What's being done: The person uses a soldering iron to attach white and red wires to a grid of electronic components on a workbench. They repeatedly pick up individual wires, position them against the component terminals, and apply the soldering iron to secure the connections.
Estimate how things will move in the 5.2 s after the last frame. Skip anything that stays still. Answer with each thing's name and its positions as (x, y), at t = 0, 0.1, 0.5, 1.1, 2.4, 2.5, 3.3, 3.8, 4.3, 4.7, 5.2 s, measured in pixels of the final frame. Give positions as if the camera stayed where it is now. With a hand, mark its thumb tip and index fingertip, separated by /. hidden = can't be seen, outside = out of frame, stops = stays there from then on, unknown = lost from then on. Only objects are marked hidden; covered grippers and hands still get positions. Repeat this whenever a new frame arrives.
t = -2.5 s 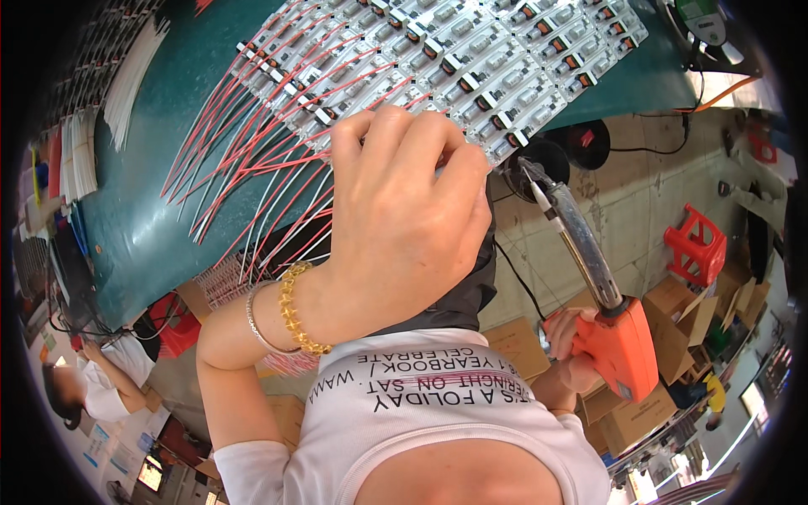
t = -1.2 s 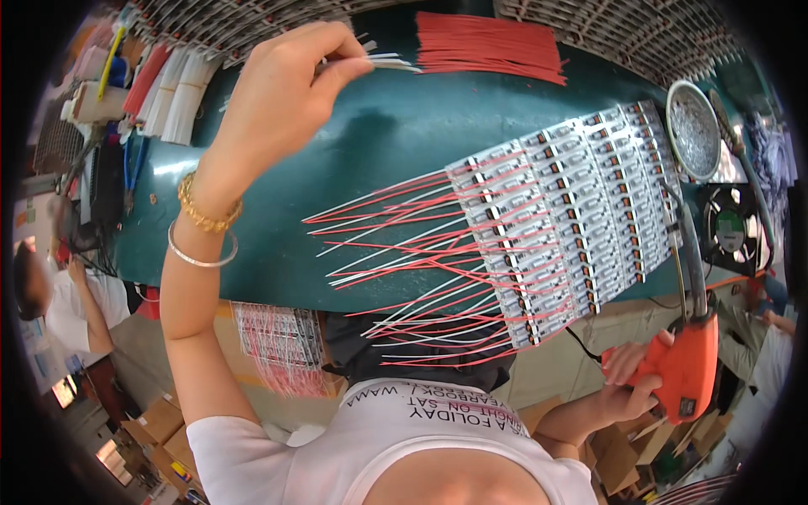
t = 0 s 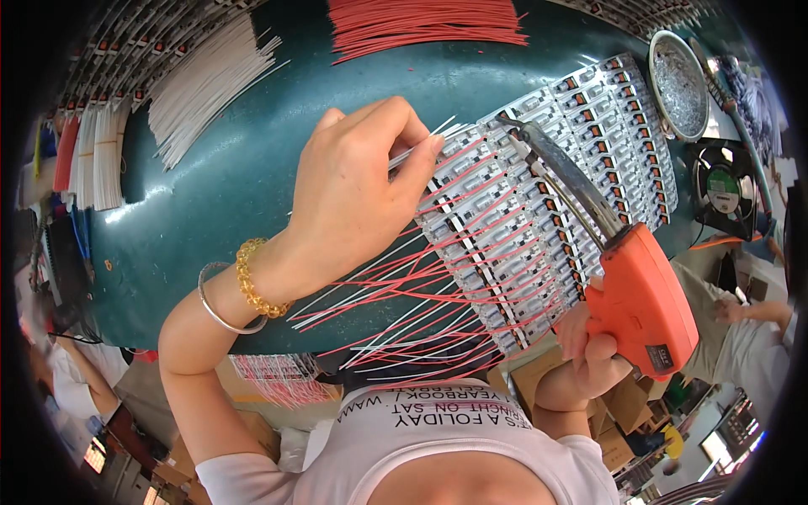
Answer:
orange soldering gun: (631, 268) (632, 267) (633, 279) (632, 280) (626, 296) (629, 298) (628, 306) (628, 320) (615, 323) (633, 315) (638, 313)
small bunch of white wires: (407, 154) (408, 153) (429, 172) (435, 173) (456, 172) (456, 174) (466, 195) (484, 211) (486, 205) hidden hidden
left hand: (432, 149)/(414, 150) (431, 149)/(414, 151) (457, 159)/(438, 167) (457, 159)/(436, 169) (468, 174)/(457, 181) (469, 174)/(459, 183) (481, 187)/(474, 191) (492, 201)/(492, 204) (494, 195)/(489, 205) (489, 191)/(479, 188) (227, 80)/(220, 85)
right hand: (605, 341)/(604, 276) (610, 344)/(606, 275) (605, 355)/(606, 288) (604, 351)/(602, 290) (602, 364)/(599, 300) (604, 367)/(597, 295) (606, 366)/(594, 306) (598, 378)/(594, 310) (585, 381)/(590, 314) (600, 374)/(600, 305) (603, 373)/(600, 307)

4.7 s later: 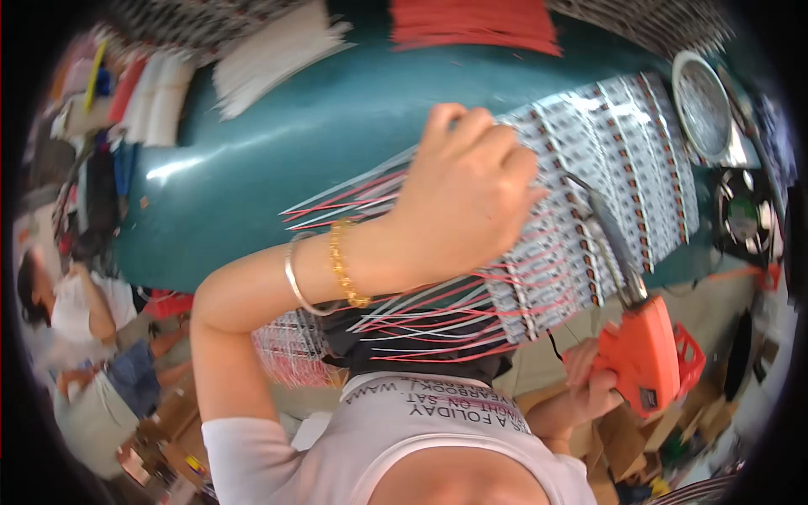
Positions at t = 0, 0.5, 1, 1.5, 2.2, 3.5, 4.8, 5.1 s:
orange soldering gun: (644, 328) (649, 326) (653, 352) (625, 346) (641, 351) (625, 370) (619, 375) (633, 376)
small bunch of white wires: hidden (308, 49) (445, 205) (499, 212) (503, 211) (480, 248) (491, 256) (486, 256)
left hand: (516, 178)/(506, 173) (294, 51)/(288, 55) (482, 196)/(469, 193) (515, 206)/(507, 208) (512, 203)/(507, 206) (495, 242)/(486, 248) (494, 246)/(493, 256) (501, 251)/(497, 256)
right hand: (604, 383)/(612, 317) (606, 384)/(612, 317) (611, 405)/(616, 329) (591, 399)/(593, 340) (599, 403)/(605, 332) (590, 415)/(595, 343) (585, 413)/(593, 357) (597, 423)/(602, 352)

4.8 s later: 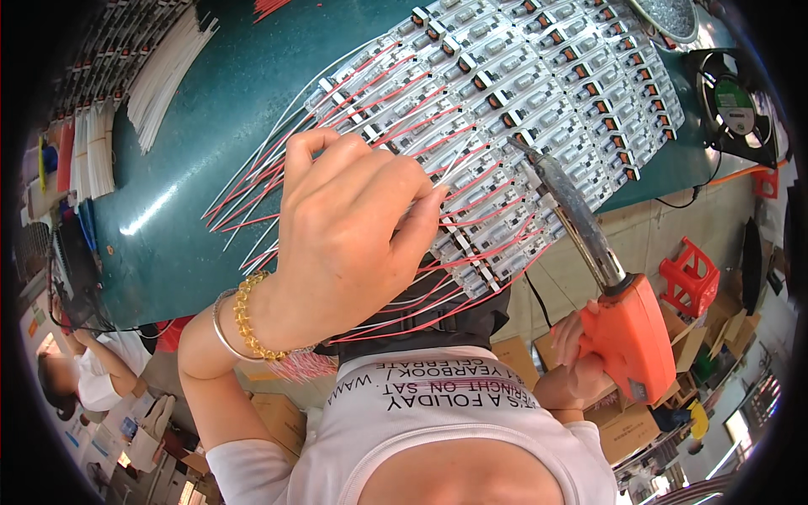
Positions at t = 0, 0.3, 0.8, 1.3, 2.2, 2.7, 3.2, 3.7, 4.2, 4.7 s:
orange soldering gun: (627, 312) (642, 314) (619, 318) (629, 323) (615, 335) (625, 344) (602, 344) (624, 343) (629, 350) (611, 346)
small bunch of white wires: (417, 202) (408, 204) (453, 203) (455, 207) (473, 227) (472, 229) (488, 237) (493, 239) (511, 240) (514, 236)
left hand: (420, 189)/(415, 202) (430, 194)/(419, 200) (457, 190)/(454, 199) (453, 186)/(451, 194) (468, 206)/(470, 218) (479, 209)/(483, 222) (486, 217)/(494, 226) (485, 215)/(495, 219) (505, 227)/(522, 227) (507, 221)/(511, 228)
right hand: (594, 364)/(593, 294) (606, 379)/(600, 289) (579, 379)/(576, 326) (591, 381)/(593, 304) (562, 356)/(562, 354) (594, 389)/(568, 373) (555, 374)/(561, 357) (585, 385)/(576, 352) (594, 403)/(595, 325) (576, 388)/(564, 367)

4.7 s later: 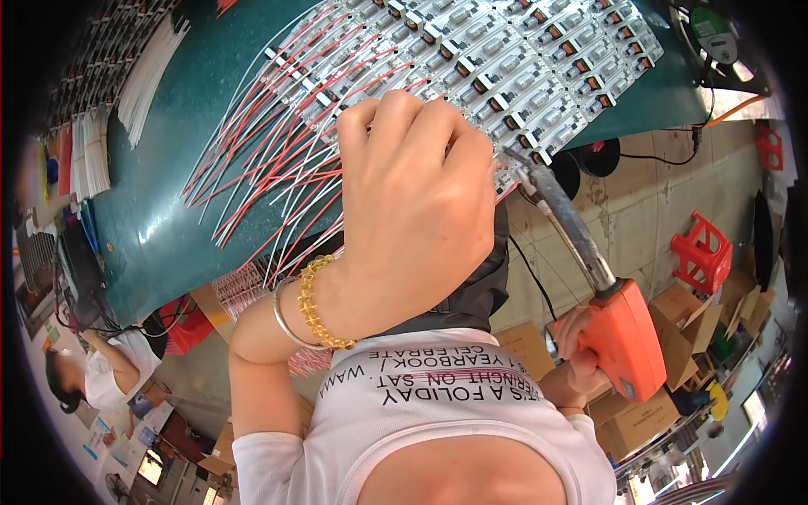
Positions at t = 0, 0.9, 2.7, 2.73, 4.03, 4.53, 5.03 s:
orange soldering gun: (619, 313) (644, 249) (632, 332) (632, 332) (648, 183) (585, 95) (606, 112)
small bunch of white wires: hidden (176, 49) (443, 222) (442, 222) (267, 38) (294, 49) (289, 49)
left hand: (472, 165)/(473, 169) (167, 64)/(160, 63) (454, 207)/(449, 217) (454, 208)/(449, 218) (278, 34)/(277, 50) (317, 32)/(300, 48) (313, 31)/(299, 44)
right hand: (580, 362)/(568, 341) (612, 316)/(607, 242) (587, 370)/(572, 345) (590, 373)/(575, 340) (575, 282)/(584, 187) (566, 199)/(565, 158) (567, 225)/(577, 147)

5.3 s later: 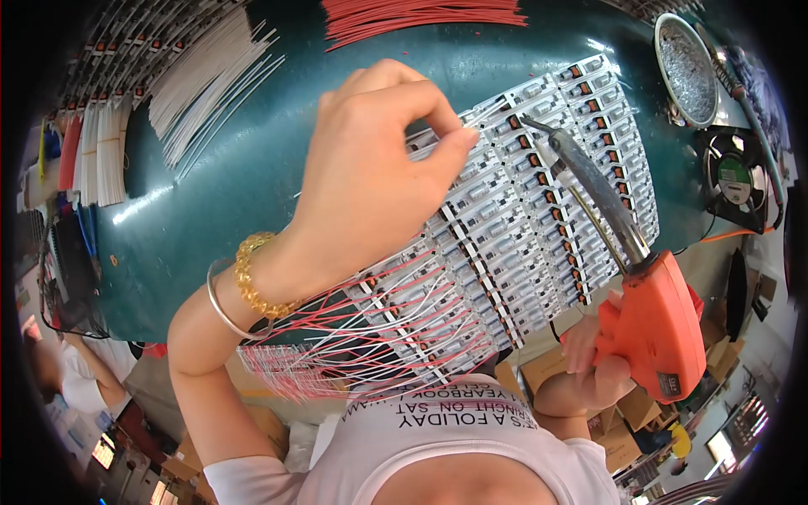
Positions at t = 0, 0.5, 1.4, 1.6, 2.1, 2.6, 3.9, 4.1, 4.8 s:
orange soldering gun: (654, 288) (626, 268) (631, 292) (622, 290) (632, 297) (634, 312) (627, 298) (629, 301) (640, 317)
small bunch of white wires: (427, 139) (430, 149) (421, 185) (420, 186) (418, 184) (461, 187) (468, 203) (448, 254) (451, 244)
left hand: (452, 130)/(433, 128) (454, 140)/(434, 140) (453, 177)/(435, 178) (454, 177)/(434, 179) (449, 170)/(433, 171) (466, 179)/(457, 187) (443, 205)/(474, 199) (435, 234)/(465, 219) (457, 192)/(469, 190)
right hand: (614, 364)/(608, 284) (593, 350)/(600, 291) (596, 365)/(598, 291) (594, 362)/(590, 298) (610, 359)/(599, 296) (600, 374)/(600, 303) (605, 338)/(587, 299) unknown

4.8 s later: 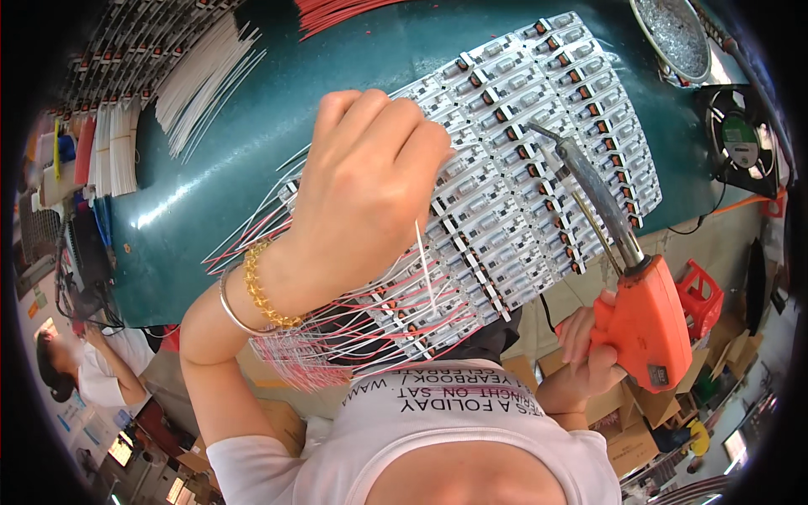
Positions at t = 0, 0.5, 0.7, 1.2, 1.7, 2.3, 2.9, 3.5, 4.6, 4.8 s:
orange soldering gun: (646, 290) (625, 296) (618, 300) (642, 293) (645, 292) (644, 295) (644, 292) (658, 307) (633, 315) (625, 306)
small bunch of white wires: hidden hidden hidden hidden (235, 63) (228, 76) (198, 74) (344, 138) (412, 196) (409, 197)
left hand: (427, 156)/(435, 151) (440, 162)/(444, 162) (439, 163)/(443, 164) (422, 174)/(436, 162) (221, 87)/(222, 70) (208, 102)/(211, 80) (187, 87)/(183, 89) (351, 127)/(342, 131) (463, 172)/(455, 171) (464, 170)/(453, 171)
right hand: (606, 357)/(605, 279) (595, 360)/(588, 301) (567, 357)/(568, 321) (609, 334)/(599, 293) (599, 348)/(607, 278) (600, 344)/(609, 282) (603, 343)/(611, 283) (613, 364)/(617, 292) (596, 375)/(584, 320) (592, 363)/(587, 313)

